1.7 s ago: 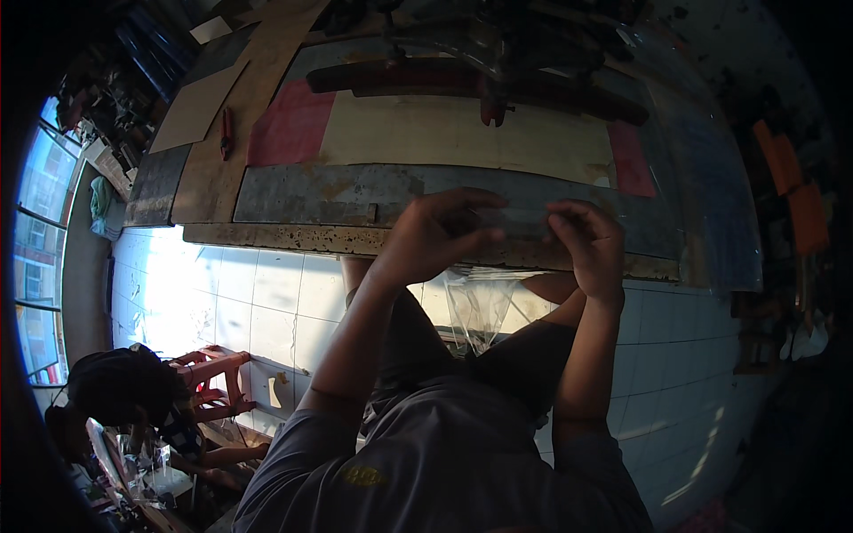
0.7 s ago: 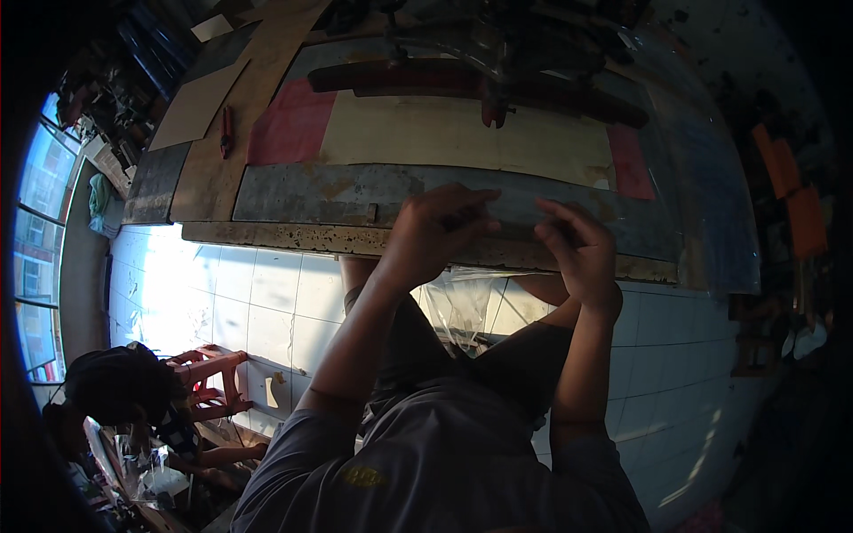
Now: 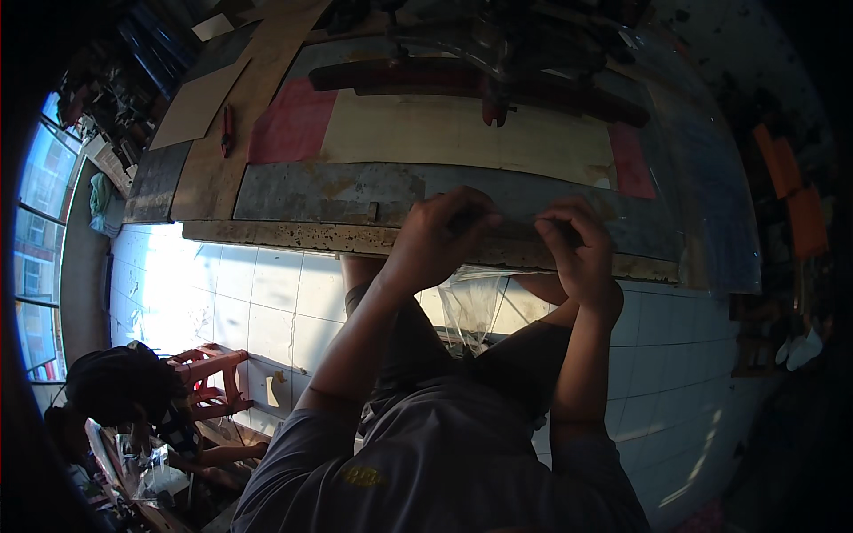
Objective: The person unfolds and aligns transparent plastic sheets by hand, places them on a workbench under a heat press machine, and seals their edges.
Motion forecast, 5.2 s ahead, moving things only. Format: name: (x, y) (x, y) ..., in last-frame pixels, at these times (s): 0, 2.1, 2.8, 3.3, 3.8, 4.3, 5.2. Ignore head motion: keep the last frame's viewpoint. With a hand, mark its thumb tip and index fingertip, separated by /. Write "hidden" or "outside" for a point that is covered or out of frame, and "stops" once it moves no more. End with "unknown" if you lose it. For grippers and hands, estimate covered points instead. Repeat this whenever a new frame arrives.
transparent plastic sheet: (485, 276) (489, 279) (488, 279) (488, 282) (491, 282) (489, 280) (477, 256)
left hand: (492, 222)/(491, 202) (501, 225)/(498, 214) (496, 221)/(492, 217) (506, 230)/(503, 216) (508, 232)/(501, 222) (501, 227)/(493, 223) (465, 178)/(457, 175)
right hand: (540, 222)/(542, 212) (534, 237)/(537, 212) (531, 233)/(533, 209) (533, 228)/(534, 225) (531, 226)/(532, 227) (540, 221)/(539, 222) (535, 183)/(536, 182)

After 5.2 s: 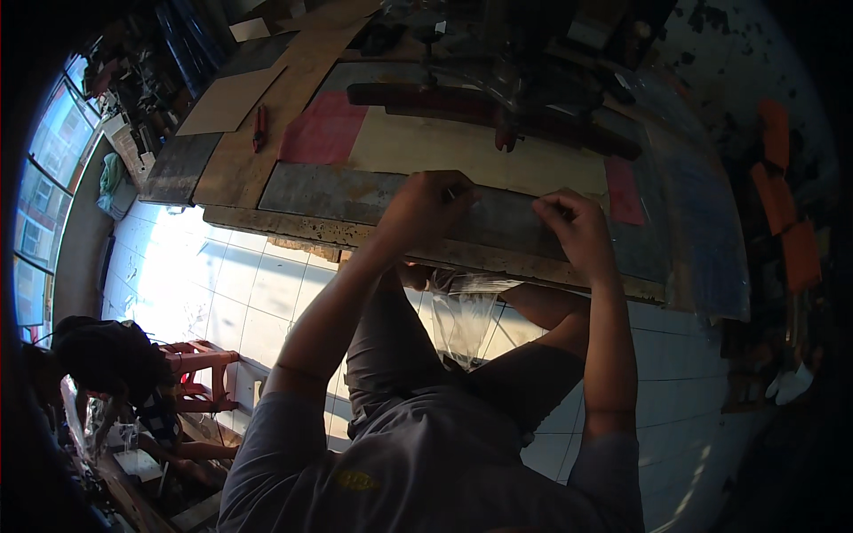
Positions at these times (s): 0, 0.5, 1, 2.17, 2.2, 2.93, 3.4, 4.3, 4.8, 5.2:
transparent plastic sheet: (480, 266) (484, 237) (485, 239) (488, 237) (487, 236) (493, 238) (494, 231) (497, 230) (492, 242) (485, 253)
left hand: (474, 196)/(467, 193) (477, 152)/(475, 147) (475, 170)/(486, 160) (494, 202)/(490, 166) (495, 201)/(490, 164) unknown
right hand: (536, 205)/(536, 204) (531, 164)/(532, 157) (528, 181)/(518, 164) (516, 192)/(523, 162) (516, 191)/(523, 162) (516, 182)/(525, 165) (518, 189)/(527, 160) stops

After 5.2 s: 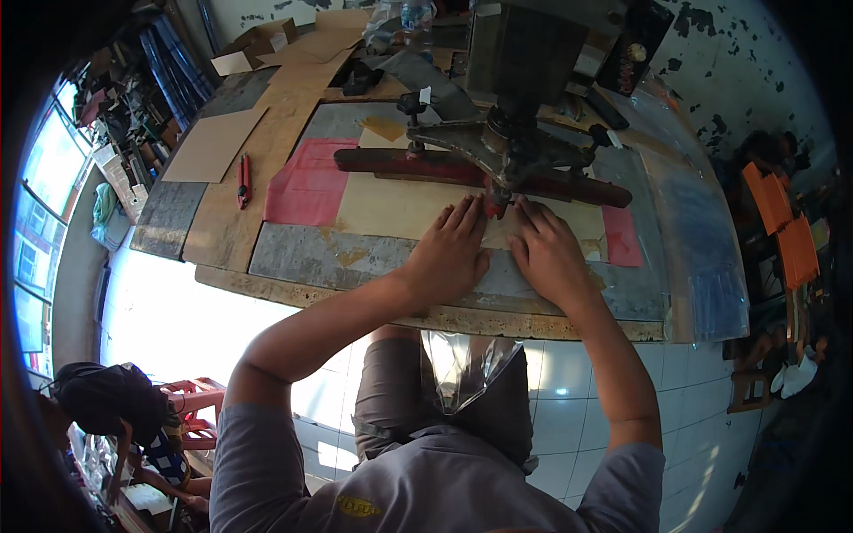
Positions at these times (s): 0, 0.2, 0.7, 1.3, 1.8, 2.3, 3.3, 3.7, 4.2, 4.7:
transparent plastic sheet: (480, 309) (478, 314) (478, 316) (478, 316) (479, 316) (477, 317) (475, 317) (478, 319) (488, 338) (519, 429)
left hand: (484, 254)/(478, 211) (472, 285)/(473, 242) (441, 328)/(448, 301) (440, 330)/(451, 305) (437, 329)/(450, 305) (440, 329)/(450, 306) (446, 337)/(464, 313) (469, 349)/(473, 321) (475, 348)/(486, 317) (516, 404)/(532, 366)
right hand: (514, 241)/(521, 209) (512, 280)/(522, 241) (508, 315)/(517, 286) stops

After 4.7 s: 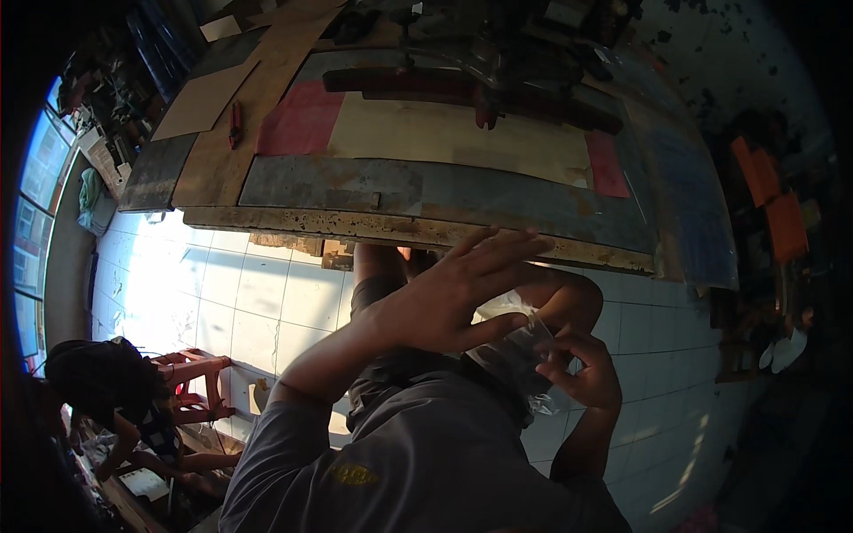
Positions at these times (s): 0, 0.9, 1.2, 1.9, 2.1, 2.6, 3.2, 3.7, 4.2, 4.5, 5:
transparent plastic sheet: (520, 349) (474, 336) (495, 314) (466, 311) (464, 310) (459, 309) (483, 334) (470, 310) (490, 312) (503, 307) (495, 307)
left hand: (517, 312)/(531, 269) (456, 281)/(468, 319) (449, 266)/(456, 302) (435, 258)/(428, 302) (432, 255)/(433, 296) (412, 253)/(416, 294) (498, 302)/(513, 308) (505, 314)/(519, 295) (510, 313)/(527, 291) (498, 316)/(488, 282) (424, 296)/(412, 285)
right hand: (540, 366)/(541, 346) (518, 371)/(544, 323) (499, 352)/(515, 332) (533, 325)/(547, 299) (547, 321)/(558, 306) (537, 318)/(556, 283) (501, 331)/(521, 281) (506, 323)/(519, 274) (525, 308)/(533, 278) (550, 296)/(552, 282) (599, 274)/(593, 272)

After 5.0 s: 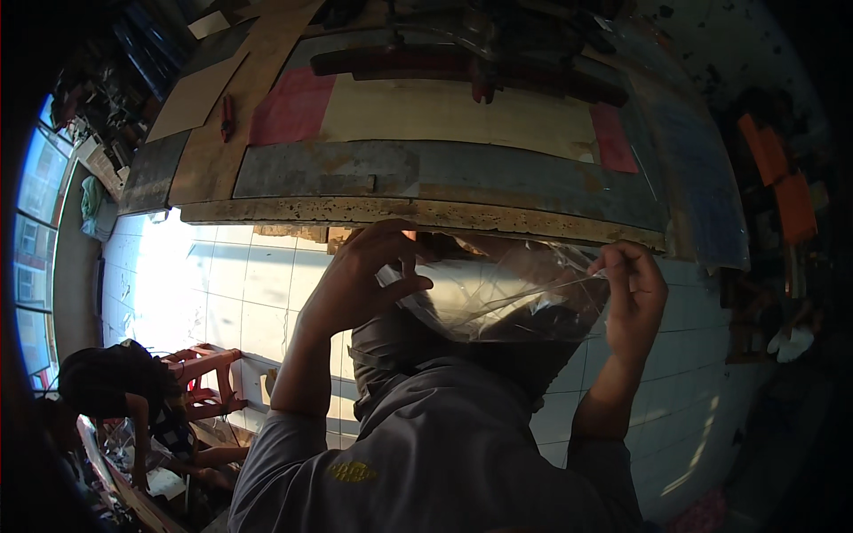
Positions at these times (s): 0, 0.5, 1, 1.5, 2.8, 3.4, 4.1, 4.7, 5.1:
transparent plastic sheet: (500, 290) (512, 286) (512, 287) (487, 309) (485, 299) (461, 295) (483, 305) (482, 304) (479, 296)
left hand: (426, 281)/(413, 270) (445, 237)/(442, 207) (448, 240)/(441, 206) (481, 239)/(494, 185) (454, 190)/(468, 180) (404, 140)/(417, 133) (382, 155)/(392, 149) (377, 175)/(385, 168) (384, 173)/(392, 169)
right hand: (609, 256)/(602, 253) (642, 240)/(633, 240) (633, 250)/(632, 236) (534, 255)/(528, 252) (554, 263)/(566, 221) (566, 282)/(571, 259) (611, 252)/(608, 247) (615, 244)/(614, 227) (611, 227)/(608, 225)

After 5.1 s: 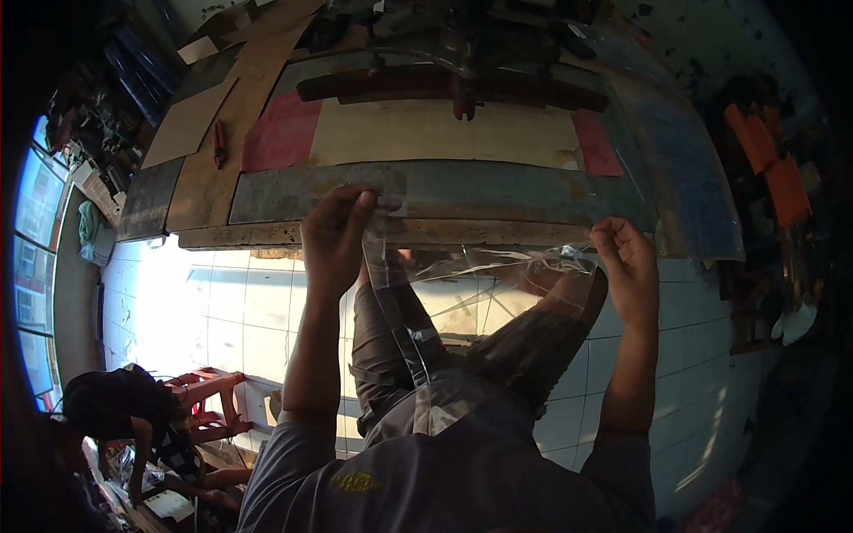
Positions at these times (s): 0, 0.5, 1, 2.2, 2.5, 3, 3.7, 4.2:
transparent plastic sheet: (469, 309) (483, 284) (470, 222) (477, 182) (471, 177) (464, 182) (464, 183) (485, 182)
left hand: (369, 195)/(377, 191) (385, 140)/(383, 137) (385, 131)/(382, 127) (374, 137)/(380, 126) (377, 136)/(381, 124) (359, 152)/(355, 151) (372, 140)/(372, 131) (384, 132)/(385, 122)
right hand: (597, 231)/(594, 229) (563, 138)/(562, 136) (542, 140)/(544, 136) (551, 144)/(543, 129) (549, 147)/(542, 132) (552, 154)/(541, 132) (551, 149)/(541, 128) (562, 138)/(553, 133)

